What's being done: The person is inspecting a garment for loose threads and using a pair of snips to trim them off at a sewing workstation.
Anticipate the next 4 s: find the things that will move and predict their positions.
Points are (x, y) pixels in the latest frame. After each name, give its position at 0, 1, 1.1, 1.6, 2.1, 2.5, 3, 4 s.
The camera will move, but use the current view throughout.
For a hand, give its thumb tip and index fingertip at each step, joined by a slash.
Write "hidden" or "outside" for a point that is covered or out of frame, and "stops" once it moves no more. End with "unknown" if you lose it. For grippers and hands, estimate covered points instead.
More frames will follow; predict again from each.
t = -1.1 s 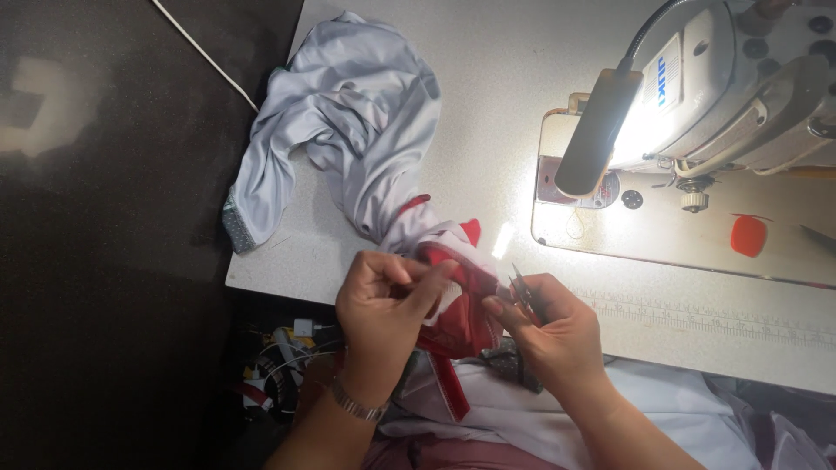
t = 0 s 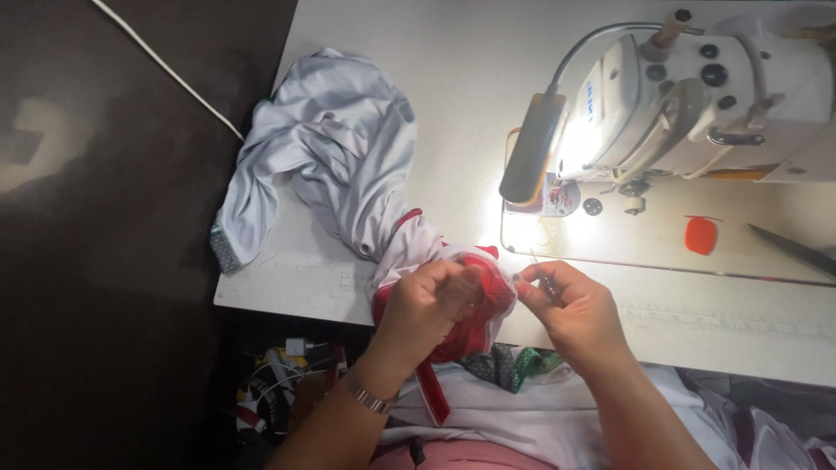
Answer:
pale grey shirt with red collar: (363, 206) (382, 210) (383, 211) (394, 221) (390, 217) (392, 217) (391, 217) (384, 216)
small dark thread snips: (549, 286) (582, 280) (563, 310) (575, 306) (551, 303) (558, 303) (545, 302) (642, 299)
left hand: (476, 273)/(473, 289) (430, 265)/(439, 287) (426, 257)/(435, 254) (518, 287)/(525, 279) (525, 297)/(532, 283) (514, 290)/(530, 284) (518, 298)/(532, 289) (353, 265)/(366, 258)
right hand: (513, 285)/(520, 279) (545, 293)/(551, 297) (536, 325)/(538, 331) (572, 323)/(564, 302) (554, 324)/(553, 304) (570, 321)/(547, 303) (554, 317)/(546, 313) (614, 291)/(602, 303)

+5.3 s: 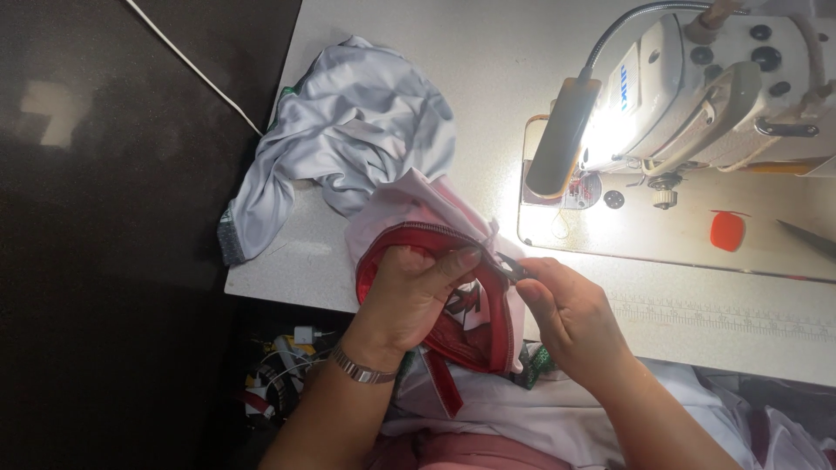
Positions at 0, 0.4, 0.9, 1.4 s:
small dark thread snips: (512, 268) (524, 271) (520, 280) (573, 264)
left hand: (482, 254)/(481, 242) (496, 267)/(506, 282) (492, 273)/(496, 266) (497, 276)/(510, 291)
right hand: (523, 277)/(504, 264) (533, 291)/(515, 273) (537, 301)/(520, 282) (571, 278)/(545, 267)

